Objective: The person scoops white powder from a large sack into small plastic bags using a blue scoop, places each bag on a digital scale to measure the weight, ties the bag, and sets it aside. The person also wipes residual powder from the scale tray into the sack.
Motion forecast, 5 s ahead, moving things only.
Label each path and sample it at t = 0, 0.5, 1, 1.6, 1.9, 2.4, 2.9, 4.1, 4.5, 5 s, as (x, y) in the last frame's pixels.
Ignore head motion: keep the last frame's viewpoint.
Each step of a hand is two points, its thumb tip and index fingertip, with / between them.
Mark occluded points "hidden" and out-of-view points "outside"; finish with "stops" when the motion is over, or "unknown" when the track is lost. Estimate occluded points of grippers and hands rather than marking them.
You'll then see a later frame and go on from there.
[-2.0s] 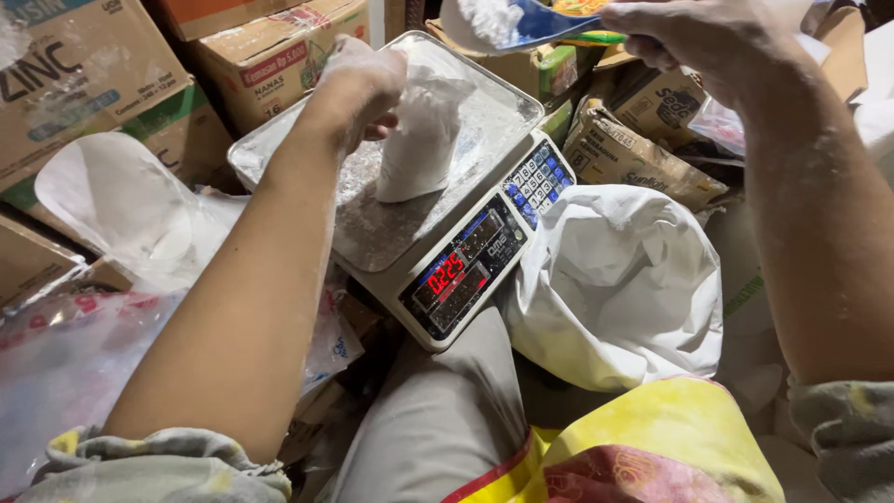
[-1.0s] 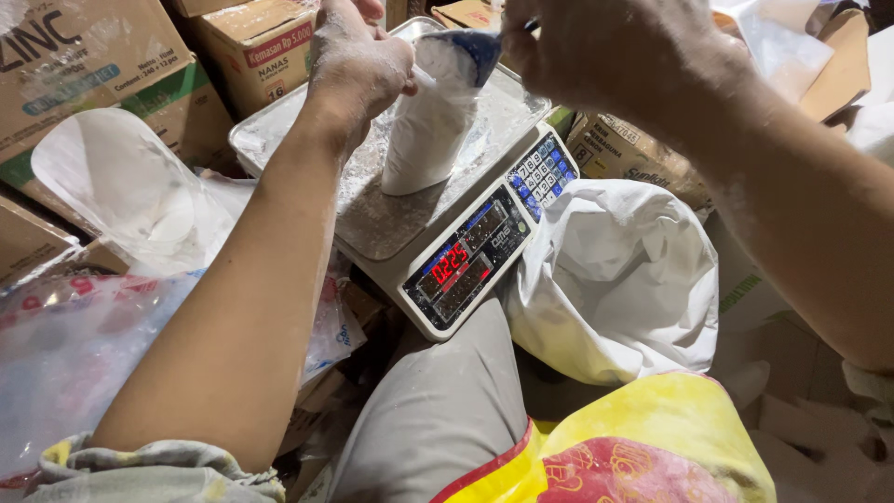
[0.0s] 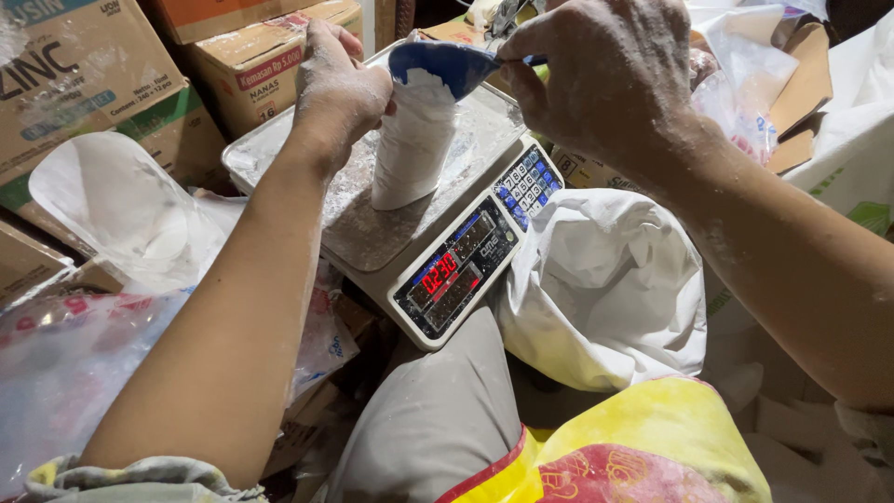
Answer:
blue plastic scoop: (453, 64) (449, 39) (462, 44) (482, 47) (483, 54) (477, 58) (468, 68) (685, 237) (669, 286) (651, 245)
left hand: (379, 80)/(350, 45) (377, 78)/(355, 45) (403, 52)/outside (390, 71)/(401, 68) (408, 63)/(397, 60) (382, 72)/(363, 42) (393, 104)/(372, 51) (467, 254)/(462, 230) (487, 266)/(485, 244) (437, 253)/(431, 232)
right hand: (521, 74)/(510, 51) (522, 56)/(520, 38) (532, 66)/(538, 42) (565, 66)/(568, 44) (559, 65)/(576, 40) (540, 73)/(544, 53) (534, 78)/(533, 73) (741, 264)/(743, 260) (708, 330)/(703, 311) (702, 290)/(695, 285)

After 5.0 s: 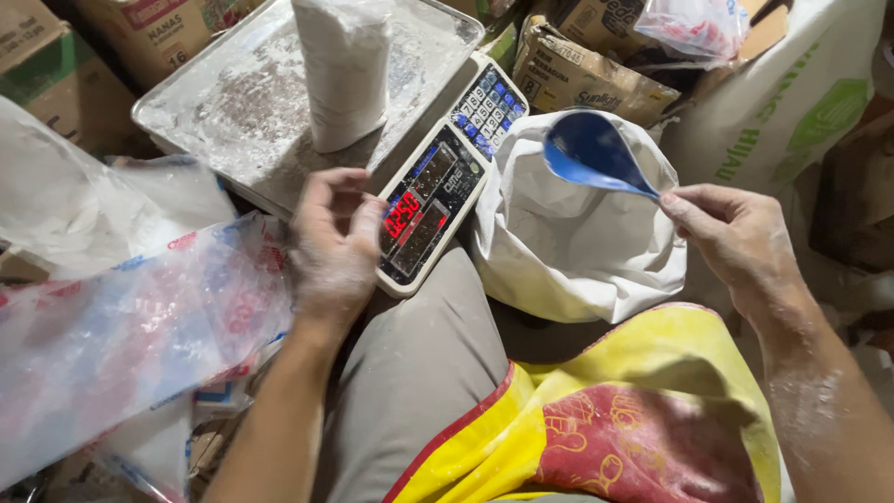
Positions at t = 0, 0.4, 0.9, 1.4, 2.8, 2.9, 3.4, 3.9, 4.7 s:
blue plastic scoop: (606, 159) (120, 299) (10, 352) outside stops
small plastic bag of white powder: (345, 70) (345, 70) (345, 70) (345, 70) (340, 52) (329, 35) (322, 24) (305, 54) (310, 45)
left hand: (373, 201)/(363, 177) (13, 267)/(1, 249) (52, 346)/(23, 343) (57, 284)/(23, 276) outside outside outside outside outside
right hand: (663, 202)/(657, 197) (339, 254)/(336, 254) (186, 290)/(193, 280) (196, 233)/(176, 213) outside outside outside outside outside

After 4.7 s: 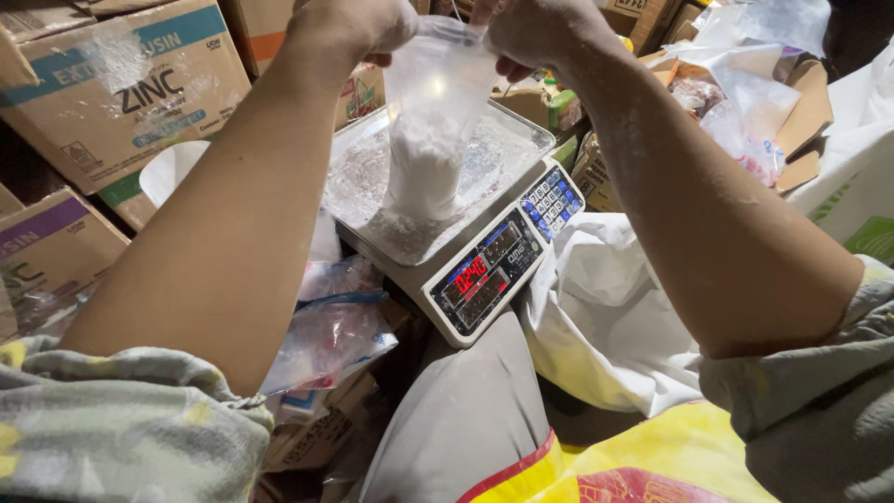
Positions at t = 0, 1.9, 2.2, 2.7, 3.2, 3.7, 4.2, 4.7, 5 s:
small plastic bag of white powder: (429, 142) (475, 211) (472, 277) (457, 308) (510, 389) (496, 328) (577, 307) (566, 196) (506, 264)
left hand: (401, 29)/(389, 54) (496, 128)/(505, 130) (511, 205)/(520, 211) (502, 238)/(501, 264) (544, 362)/(529, 350) (541, 295)/(527, 304) (608, 168)/(617, 178) (547, 169)/(549, 180) (518, 215)/(524, 218)

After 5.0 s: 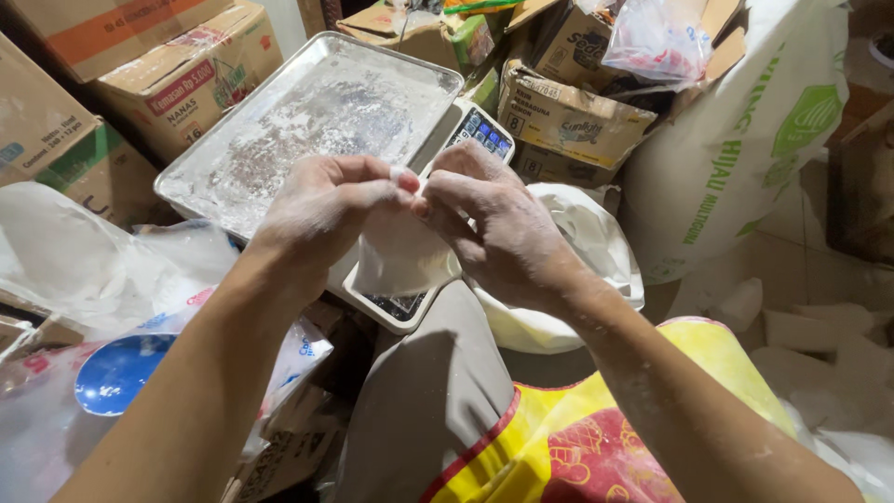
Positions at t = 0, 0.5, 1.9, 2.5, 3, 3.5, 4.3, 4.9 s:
small plastic bag of white powder: (405, 251) (431, 307) (405, 323) (411, 326) (415, 313) (413, 316) (417, 317) (421, 313)
left hand: (403, 193)/(413, 194) (416, 270)/(415, 261) (381, 252)/(353, 232) (380, 257)/(353, 234) (393, 258)/(394, 253) (404, 246)/(399, 253) (404, 263)/(406, 249) (402, 261)/(404, 248)
right hand: (424, 211)/(428, 216) (432, 239)/(419, 259) (394, 262)/(401, 253) (404, 272)/(399, 268) (420, 257)/(405, 246) (414, 267)/(403, 235) (426, 263)/(420, 259) (395, 227)/(403, 257)

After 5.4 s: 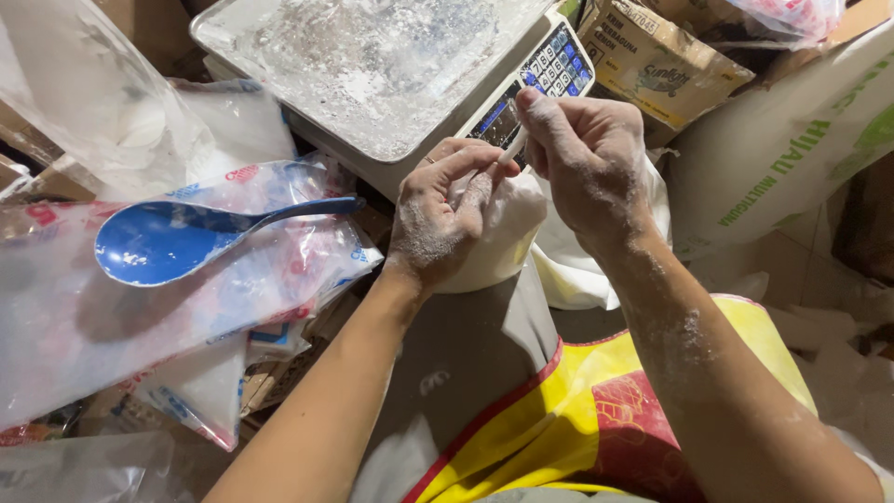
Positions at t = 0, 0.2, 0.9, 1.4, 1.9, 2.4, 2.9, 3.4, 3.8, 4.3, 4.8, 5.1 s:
small plastic bag of white powder: (499, 231) (496, 230) (523, 223) (710, 251) outside outside outside outside outside outside outside hidden
left hand: (489, 176)/(508, 168) (481, 175)/(502, 163) (513, 285)/(467, 168) (620, 304)/(624, 175) (848, 399)/(880, 274) outside outside outside outside outside outside (850, 433)/(854, 403)
right hand: (531, 97)/(540, 168) (522, 98)/(530, 162) (504, 285)/(503, 191) (631, 302)/(643, 210) (850, 380)/(849, 333) outside outside outside outside outside outside outside

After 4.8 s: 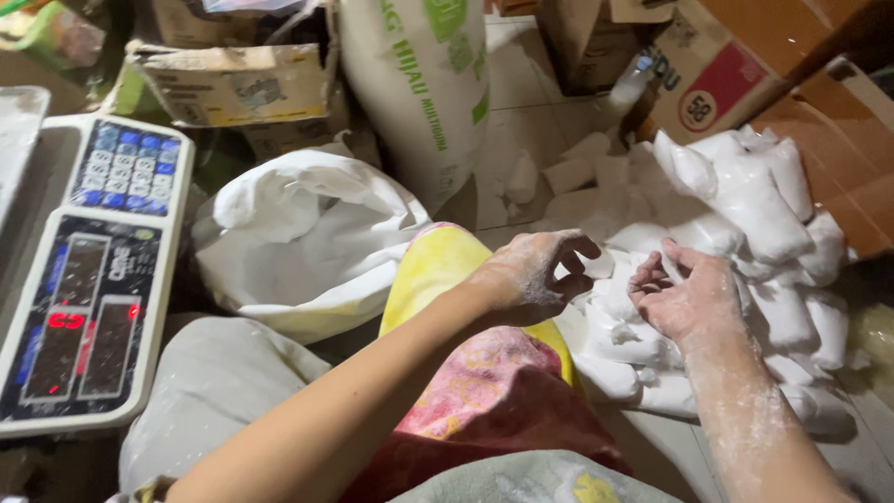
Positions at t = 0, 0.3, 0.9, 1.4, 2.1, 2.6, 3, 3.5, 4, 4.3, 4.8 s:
metal scale tray: (14, 147) (14, 147) (14, 147) outside outside outside outside outside outside outside outside
left hand: (584, 285)/(590, 256) (494, 285)/(495, 252) (145, 325)/(104, 304) outside outside outside outside outside outside outside outside
right hand: (668, 248)/(663, 252) (585, 214)/(586, 219) (302, 241)/(306, 244) outside/(6, 293) outside outside outside outside outside outside outside

